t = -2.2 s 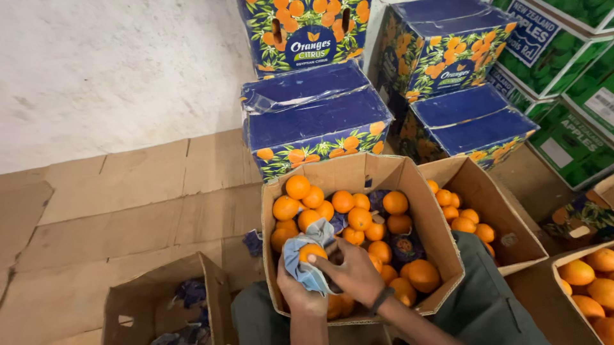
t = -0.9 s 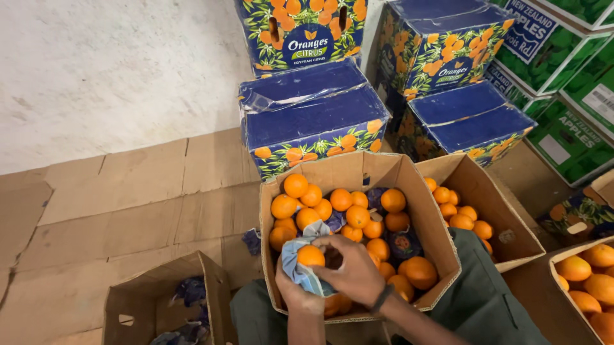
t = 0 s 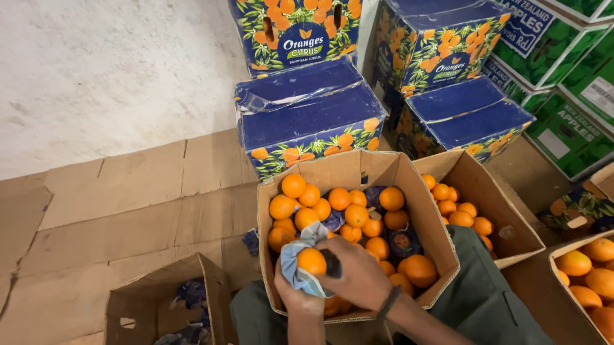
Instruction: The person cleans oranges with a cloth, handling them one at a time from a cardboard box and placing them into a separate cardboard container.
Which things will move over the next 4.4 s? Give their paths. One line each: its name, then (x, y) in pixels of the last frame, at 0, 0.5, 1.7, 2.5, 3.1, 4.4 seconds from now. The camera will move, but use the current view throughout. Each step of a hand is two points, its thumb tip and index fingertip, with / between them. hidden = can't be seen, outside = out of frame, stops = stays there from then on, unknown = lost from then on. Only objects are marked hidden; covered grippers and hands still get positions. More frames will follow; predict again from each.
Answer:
blue checked cloth: (301, 262) (303, 262) (295, 263) (295, 264) (293, 257) (286, 265)
orange: (311, 262) (332, 236) hidden hidden hidden hidden
orange: (361, 262) (361, 262) (361, 262) (361, 262) (361, 262) (296, 266)
right hand: (316, 277)/(320, 250) (332, 253)/(336, 219) (478, 168)/(473, 163) (352, 256)/(346, 242) (353, 233)/(351, 230) (310, 283)/(289, 255)

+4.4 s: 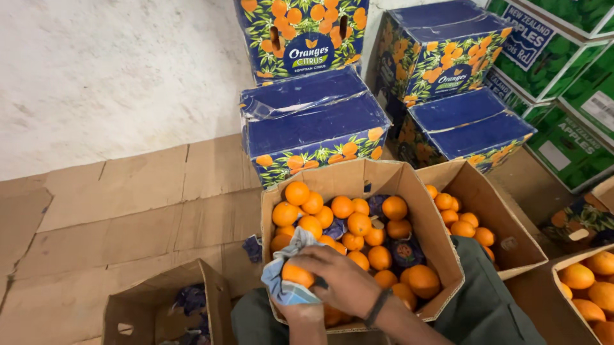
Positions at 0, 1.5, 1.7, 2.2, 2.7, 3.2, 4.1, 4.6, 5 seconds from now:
blue checked cloth: (288, 271) (287, 270) (296, 266) (297, 271) (300, 273) (299, 270) (304, 273) (300, 268) (302, 273)
orange: (298, 273) (299, 270) (301, 267) (305, 271) (309, 276) (307, 268) (310, 270) (305, 265) (331, 245)
left hand: (277, 264)/(290, 250) (286, 275)/(290, 259) (281, 259)/(292, 252) (298, 268)/(304, 252) (287, 269)/(297, 260) (283, 266)/(294, 254) (287, 267)/(299, 257) (291, 265)/(293, 255) (285, 265)/(301, 254)
right hand: (312, 289)/(291, 262) (297, 285)/(305, 253) (308, 269)/(310, 266) (308, 287)/(301, 253) (313, 260)/(320, 280) (310, 280)/(317, 262) (307, 274)/(320, 269) (304, 277)/(315, 264) (343, 235)/(340, 252)

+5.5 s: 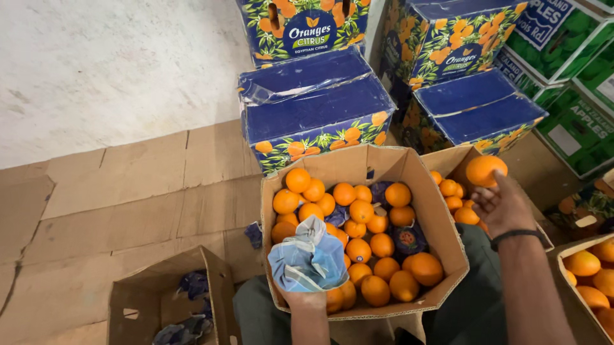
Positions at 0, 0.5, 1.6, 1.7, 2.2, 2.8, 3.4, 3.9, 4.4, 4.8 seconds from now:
orange: (361, 211) (361, 211) (345, 213) (338, 213) (317, 265) (319, 264) (307, 262) (316, 259) (312, 261) (317, 258)
left hand: (283, 257)/(296, 245) (284, 254)/(296, 243) (289, 246)/(299, 238) (290, 249)/(300, 237) (290, 250)/(304, 237) (295, 252)/(306, 244) (285, 253)/(296, 241) (290, 247)/(304, 240) (288, 253)/(297, 243) (293, 248)/(303, 241)
right hand: (501, 172)/(488, 181) (441, 168)/(439, 163) (340, 225)/(349, 198) (337, 229)/(342, 196) (326, 285)/(309, 248) (316, 258)/(324, 265) (323, 286)/(307, 250) (321, 254)/(334, 268) (324, 282)/(312, 242) (320, 264)/(328, 263)

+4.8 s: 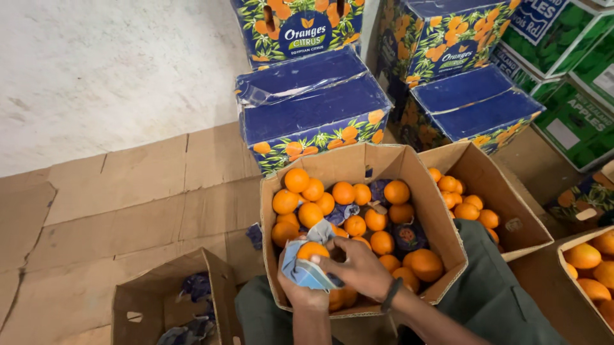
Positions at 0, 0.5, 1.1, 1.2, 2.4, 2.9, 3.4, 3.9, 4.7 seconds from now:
blue checked cloth: (309, 259) (307, 258) (306, 261) (302, 263) (304, 256) (301, 255) (305, 252) (293, 251) (309, 258)
orange: (310, 215) (310, 215) (310, 215) (310, 215) (310, 215) (308, 212) (349, 224) (314, 252) (318, 257)
right hand: (316, 261)/(324, 260) (326, 238)/(327, 270) (320, 253)/(325, 265) (328, 250)/(326, 266) (343, 192)/(336, 186) (318, 220)/(301, 205) (350, 235)/(352, 209) (328, 276)/(315, 236) (328, 245)/(328, 265)

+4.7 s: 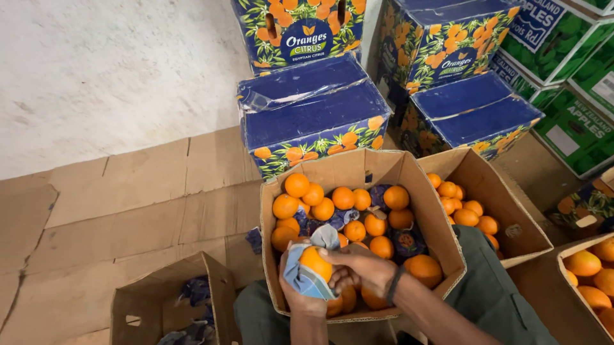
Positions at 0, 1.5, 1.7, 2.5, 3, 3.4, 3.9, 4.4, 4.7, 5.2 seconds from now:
blue checked cloth: (307, 265) (317, 257) (316, 253) (323, 249) (327, 248) (312, 258) (313, 262) (312, 251) (306, 253) (300, 256)
orange: (316, 264) (327, 257) (325, 251) (331, 248) (339, 243) (327, 256) (343, 232) (480, 167) hidden hidden
left hand: (288, 250)/(304, 246) (302, 238)/(314, 236) (307, 241)/(315, 237) (308, 228)/(317, 224) (312, 226)/(314, 236) (296, 241)/(295, 241) (281, 249)/(290, 242) (283, 246)/(296, 234) (277, 252)/(286, 239) (280, 250)/(290, 237)
right hand: (325, 251)/(326, 272) (331, 243)/(337, 276) (324, 261)/(340, 246) (334, 261)/(332, 228) (336, 241)/(327, 248) (332, 241)/(327, 248) (360, 225)/(346, 226) (470, 180)/(446, 163) (394, 191)/(383, 179) (319, 229)/(319, 223)

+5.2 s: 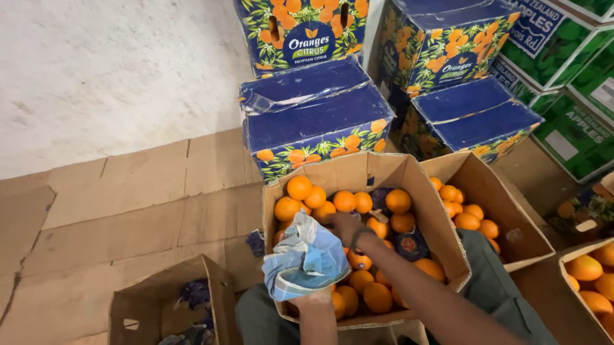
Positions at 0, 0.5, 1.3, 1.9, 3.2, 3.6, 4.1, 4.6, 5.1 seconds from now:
orange: hidden hidden (343, 244) (320, 257) (320, 261) (318, 254) (318, 257) (318, 252) (319, 259)
left hand: (285, 253)/(295, 240) (290, 246)/(300, 234) (301, 242)/(315, 225) (299, 244)/(309, 236) (298, 245)/(311, 235) (298, 242)/(307, 238) (297, 242)/(307, 237) (296, 249)/(305, 235) (298, 246)/(311, 238)
right hand: (322, 232)/(323, 226) (329, 231)/(335, 224) (350, 267)/(339, 226) (328, 276)/(324, 239) (331, 281)/(318, 247) (320, 265)/(335, 243) (317, 257)/(341, 260) (323, 270)/(323, 238) (326, 245)/(336, 268)

